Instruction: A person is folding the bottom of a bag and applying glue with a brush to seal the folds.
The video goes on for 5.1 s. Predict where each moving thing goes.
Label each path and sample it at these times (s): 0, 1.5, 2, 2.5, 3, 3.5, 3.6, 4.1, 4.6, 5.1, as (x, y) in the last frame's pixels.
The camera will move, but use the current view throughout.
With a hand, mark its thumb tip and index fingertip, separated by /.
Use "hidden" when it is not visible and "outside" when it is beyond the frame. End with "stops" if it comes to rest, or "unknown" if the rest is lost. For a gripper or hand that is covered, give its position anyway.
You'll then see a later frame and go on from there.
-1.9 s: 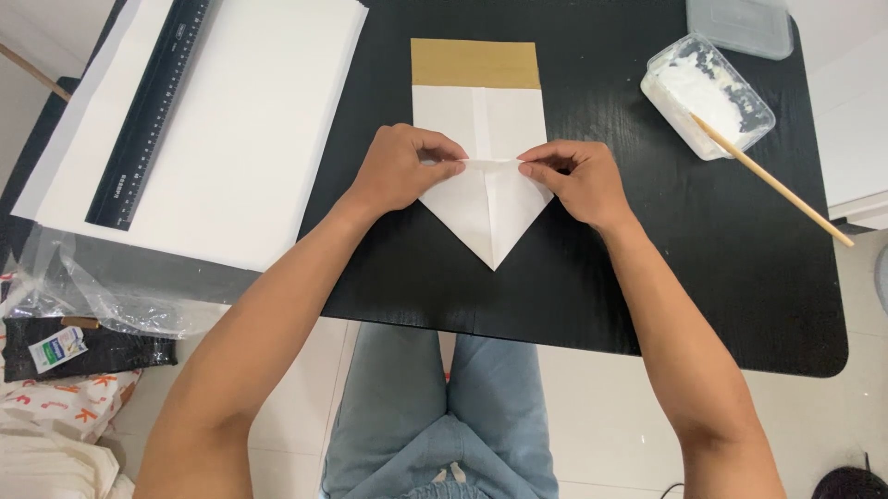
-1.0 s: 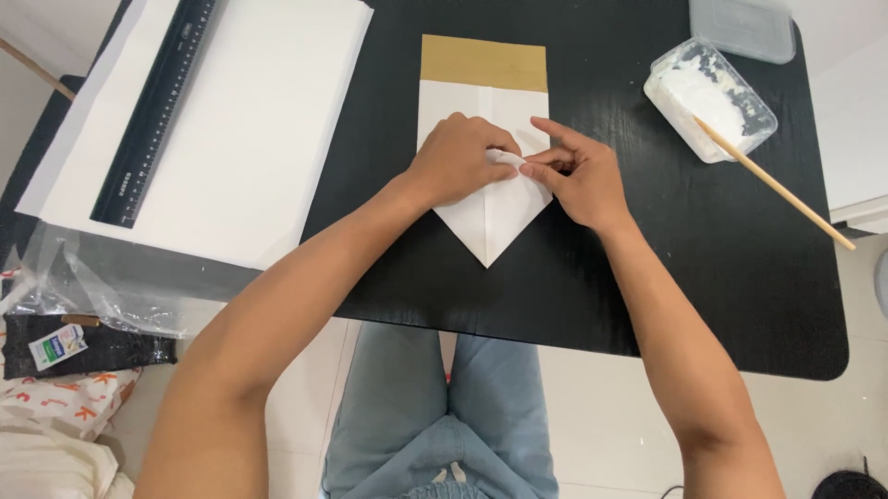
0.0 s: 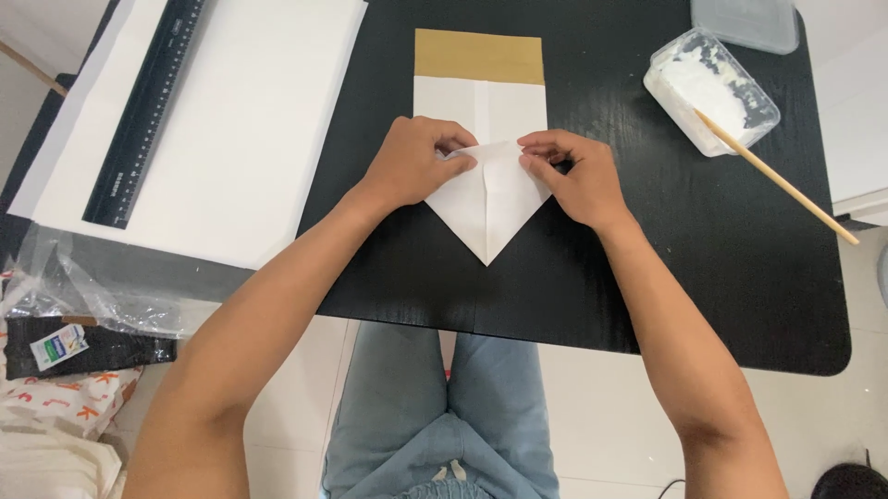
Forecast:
left hand: (471, 159)/(478, 145) (458, 229)/(458, 224) (463, 268)/(467, 269) (451, 165)/(457, 147) (460, 173)/(472, 151) (484, 166)/(508, 151) (483, 169)/(506, 151) (508, 175)/(522, 149) (453, 167)/(457, 161) (452, 164)/(464, 157)
right hand: (524, 159)/(520, 143) (518, 162)/(517, 152) (519, 165)/(519, 154) (519, 163)/(515, 156) (518, 160)/(516, 155) (517, 162)/(518, 158) (518, 160)/(518, 157) (521, 162)/(520, 158) (522, 161)/(520, 153) (523, 164)/(515, 162)

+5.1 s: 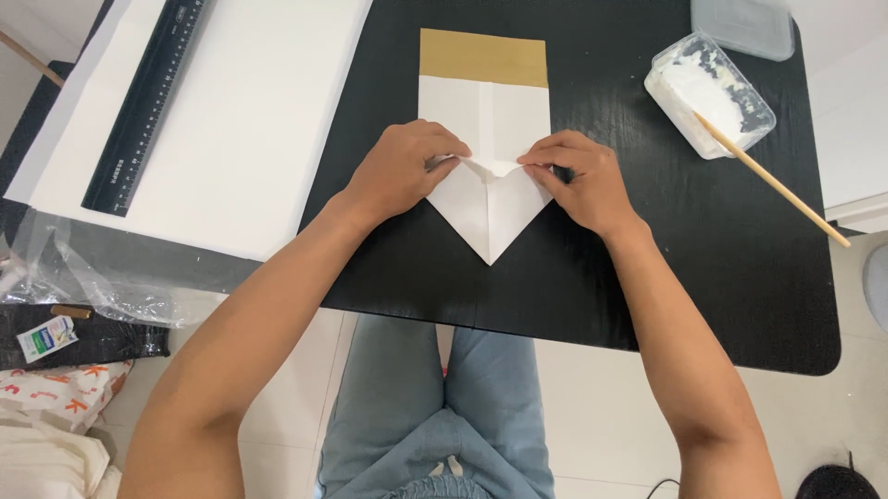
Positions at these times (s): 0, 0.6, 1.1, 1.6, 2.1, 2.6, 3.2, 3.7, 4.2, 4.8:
left hand: (458, 160)/(469, 154) (454, 157)/(463, 145) (452, 159)/(463, 157) (460, 180)/(460, 178) (466, 183)/(468, 194) (467, 185)/(475, 199) (460, 171)/(479, 155) (460, 174)/(471, 153) (462, 178)/(470, 159) (463, 178)/(468, 161)
right hand: (529, 162)/(520, 160) (527, 160)/(521, 147) (531, 161)/(518, 159) (530, 174)/(523, 172) (527, 182)/(517, 185) (527, 193)/(512, 203) (545, 202)/(519, 192) (532, 250)/(511, 233) (537, 257)/(530, 226) (523, 269)/(519, 245)

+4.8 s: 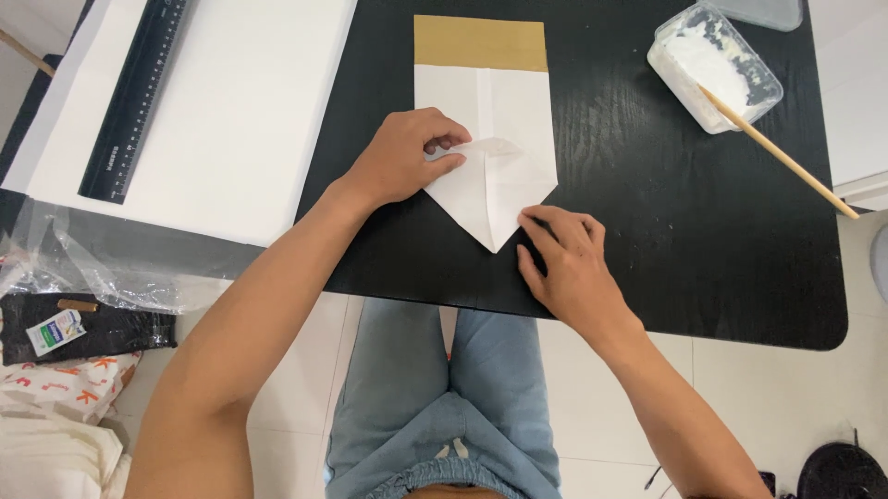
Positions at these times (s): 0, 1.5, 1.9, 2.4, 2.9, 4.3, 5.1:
right hand: (523, 249)/(519, 224) (515, 282)/(488, 275) (637, 198)/(630, 182) (513, 156)/(515, 136) (531, 157)/(522, 144) (514, 154)/(506, 143) (526, 152)/(518, 142)

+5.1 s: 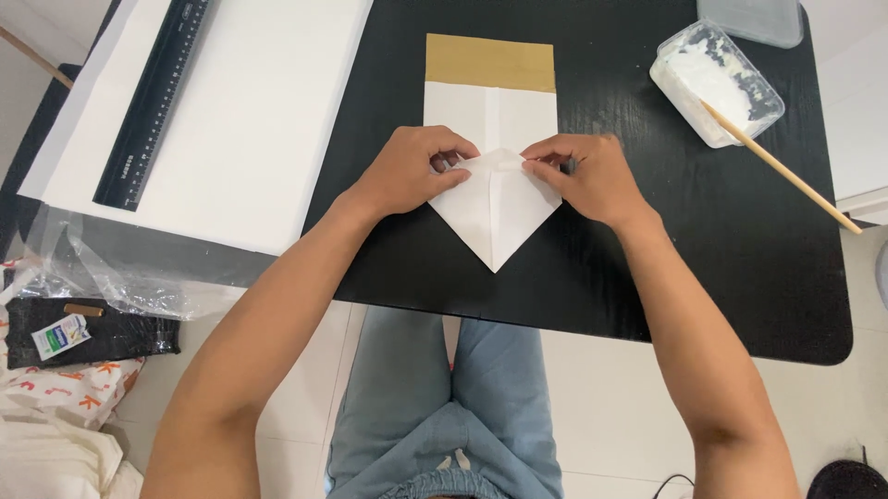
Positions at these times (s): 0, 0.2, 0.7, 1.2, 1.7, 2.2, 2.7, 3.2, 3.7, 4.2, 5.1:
long wooden glue brush: (773, 161) (773, 161) (773, 161) (773, 161) (773, 161) (773, 161) (773, 161) (773, 161) (813, 71) (814, 65) (627, 242)
left hand: (464, 172)/(477, 152) (469, 177)/(480, 151) (483, 172)/(488, 150) (480, 173)/(492, 155) (528, 165)/(527, 157) (526, 152)/(531, 153) (500, 167)/(505, 141) (465, 155)/(470, 157) (461, 151)/(465, 156) (461, 155)/(466, 156) (458, 155)/(469, 148)
right hand: (531, 165)/(523, 155) (531, 161)/(524, 153) (530, 177)/(532, 160) (532, 171)/(530, 162) (530, 168)/(531, 164) (531, 170)/(530, 164) (532, 172)/(531, 164) (675, 181)/(706, 174) (793, 70)/(781, 72) (813, 58)/(803, 65) (627, 245)/(615, 232)

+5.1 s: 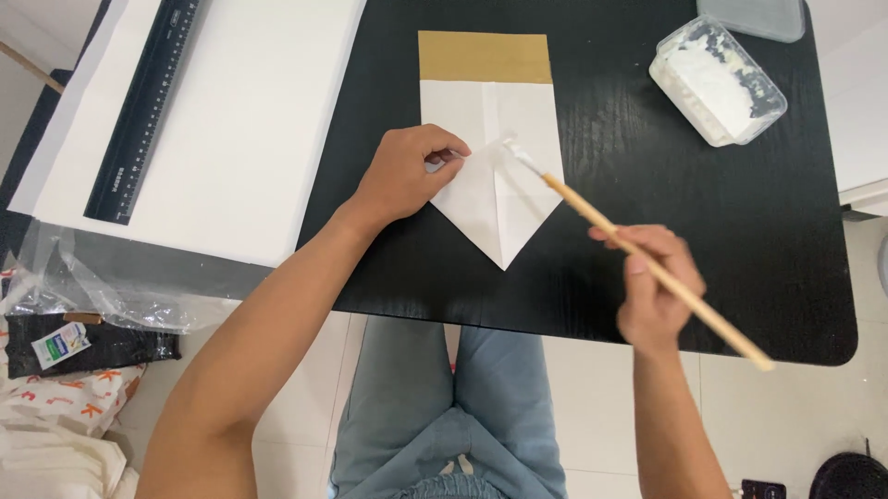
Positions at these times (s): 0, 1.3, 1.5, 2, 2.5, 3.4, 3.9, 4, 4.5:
long wooden glue brush: (631, 251) (582, 258) (569, 265) (569, 264) (583, 256) (751, 109) (744, 64) (746, 70) (704, 83)
right hand: (631, 252)/(618, 238) (577, 254)/(571, 229) (556, 257)/(551, 236) (559, 258)/(553, 236) (577, 256)/(572, 229) (772, 103)/(763, 96) (712, 68)/(706, 72) (712, 74)/(705, 80) (660, 91)/(649, 95)

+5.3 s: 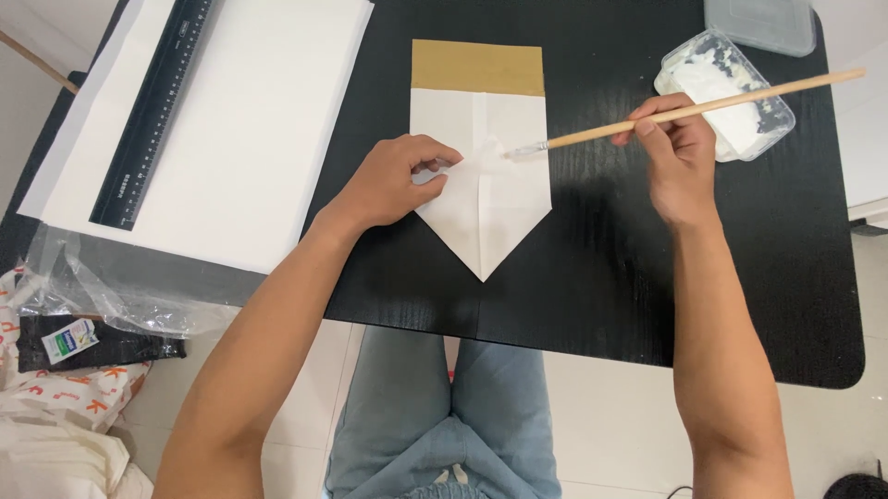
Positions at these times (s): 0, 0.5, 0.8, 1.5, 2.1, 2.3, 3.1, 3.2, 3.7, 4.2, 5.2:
long wooden glue brush: (684, 112) (687, 113) (682, 116) (689, 106) (686, 77) (674, 81) (682, 90) (684, 90) (690, 99) (690, 103) (616, 262)
right hand: (640, 116)/(635, 117) (636, 120)/(633, 120) (636, 119)/(633, 117) (664, 102)/(646, 114) (635, 89)/(628, 94) (629, 89)/(619, 93) (630, 104)/(625, 107) (631, 101)/(626, 104) (632, 107)/(626, 108) (631, 108)/(624, 106) (579, 227)/(581, 216)

